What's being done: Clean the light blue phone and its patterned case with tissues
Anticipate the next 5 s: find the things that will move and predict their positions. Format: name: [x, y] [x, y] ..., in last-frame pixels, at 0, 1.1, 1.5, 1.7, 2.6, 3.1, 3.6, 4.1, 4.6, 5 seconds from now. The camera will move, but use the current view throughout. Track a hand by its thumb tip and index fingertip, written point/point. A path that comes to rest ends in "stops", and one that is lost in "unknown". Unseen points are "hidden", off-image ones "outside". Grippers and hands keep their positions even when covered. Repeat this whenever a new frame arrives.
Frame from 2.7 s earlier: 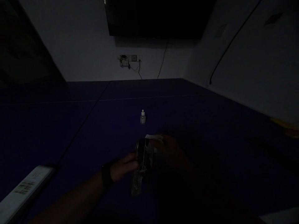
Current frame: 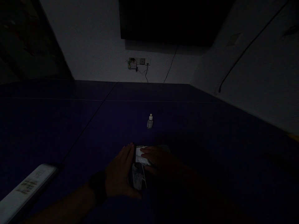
white tissue: [143, 155] [144, 161] [148, 163] [148, 157] [144, 149] [146, 150] [145, 150] [144, 147] [145, 148] [141, 157]
right hand: [147, 168]/[140, 157] [147, 166]/[144, 167] [153, 158]/[147, 152] [152, 154]/[146, 150] [148, 163]/[140, 156] [145, 172]/[140, 154] [141, 176]/[138, 153] [140, 167]/[138, 149] [144, 160]/[138, 151] [141, 170]/[134, 166]

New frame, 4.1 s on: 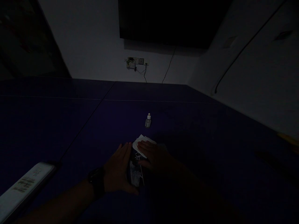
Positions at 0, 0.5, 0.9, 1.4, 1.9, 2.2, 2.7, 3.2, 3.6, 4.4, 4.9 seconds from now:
white tissue: [143, 146] [144, 146] [139, 155] [139, 154] [139, 154] [137, 161] [138, 158] stops
right hand: [138, 165]/[136, 148] [142, 159]/[136, 150] [139, 168]/[133, 164] [137, 168]/[131, 163] [137, 170]/[130, 162] [135, 180]/[127, 172] [136, 176]/[128, 168] [137, 173]/[128, 166] [141, 175]/[131, 170] [141, 173]/[133, 166] [139, 175]/[132, 167]

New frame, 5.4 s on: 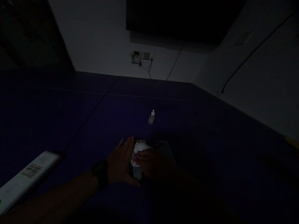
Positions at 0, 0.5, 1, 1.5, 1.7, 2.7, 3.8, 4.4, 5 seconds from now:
right hand: [140, 169]/[134, 163] [140, 174]/[131, 160] [142, 165]/[133, 156] [148, 163]/[139, 158] [148, 166]/[140, 160] [142, 166]/[134, 162] [142, 163]/[135, 159] [148, 168]/[139, 165] [150, 163]/[141, 157]

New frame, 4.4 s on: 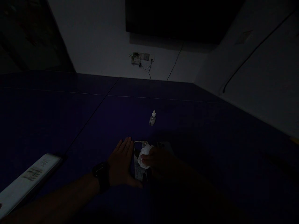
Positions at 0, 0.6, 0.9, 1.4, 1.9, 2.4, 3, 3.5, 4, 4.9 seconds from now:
white tissue: [146, 156] [146, 152] [150, 154] [149, 155] [148, 153] [149, 151] [152, 154] [151, 160] stops
left hand: [139, 184]/[135, 143] [138, 183]/[135, 142] [138, 183]/[136, 142] [139, 190]/[136, 142] [139, 185]/[135, 143] [139, 185]/[135, 142] [139, 185]/[135, 143] [140, 186]/[136, 143] [139, 185]/[135, 142] [141, 190]/[134, 143]
right hand: [149, 170]/[140, 167] [151, 164]/[142, 158] [153, 169]/[144, 160] [149, 175]/[142, 160] [148, 192]/[141, 155] [145, 187]/[141, 152] [150, 191]/[143, 155] [154, 205]/[142, 163] [151, 204]/[142, 165] [151, 197]/[141, 165]

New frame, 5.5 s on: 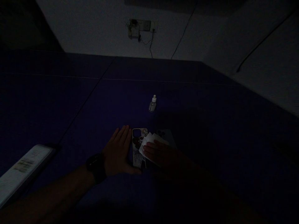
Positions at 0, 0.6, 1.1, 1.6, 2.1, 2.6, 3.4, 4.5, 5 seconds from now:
patterned phone case: [140, 148] [140, 148] [148, 151] [157, 151] stops
white tissue: [152, 147] [153, 147] [163, 150] [172, 150] [168, 143] [167, 143] [167, 143] [167, 139] [167, 140]
left hand: [141, 177]/[133, 131] [140, 173]/[133, 131] [148, 175]/[140, 133] [158, 175]/[149, 131] [153, 178]/[150, 128] [154, 176]/[152, 129] stops
right hand: [151, 176]/[141, 153] [150, 180]/[141, 153] [162, 185]/[150, 156] [173, 181]/[161, 157] [169, 172]/[158, 150] [168, 170]/[157, 147] [167, 167]/[157, 146] [164, 163]/[156, 144] [164, 162]/[156, 144]

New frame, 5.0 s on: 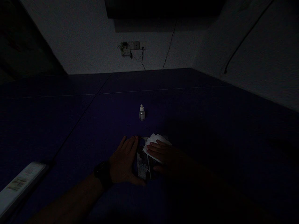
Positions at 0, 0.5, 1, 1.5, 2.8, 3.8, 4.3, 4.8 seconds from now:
white tissue: [156, 147] [152, 150] [156, 145] [155, 147] [154, 150] [153, 151] [155, 149] [155, 154]
right hand: [153, 170]/[145, 152] [149, 177]/[142, 155] [154, 166]/[147, 150] [156, 167]/[147, 152] [157, 170]/[146, 159] [154, 173]/[145, 157] [155, 168]/[146, 156] [155, 178]/[145, 165]

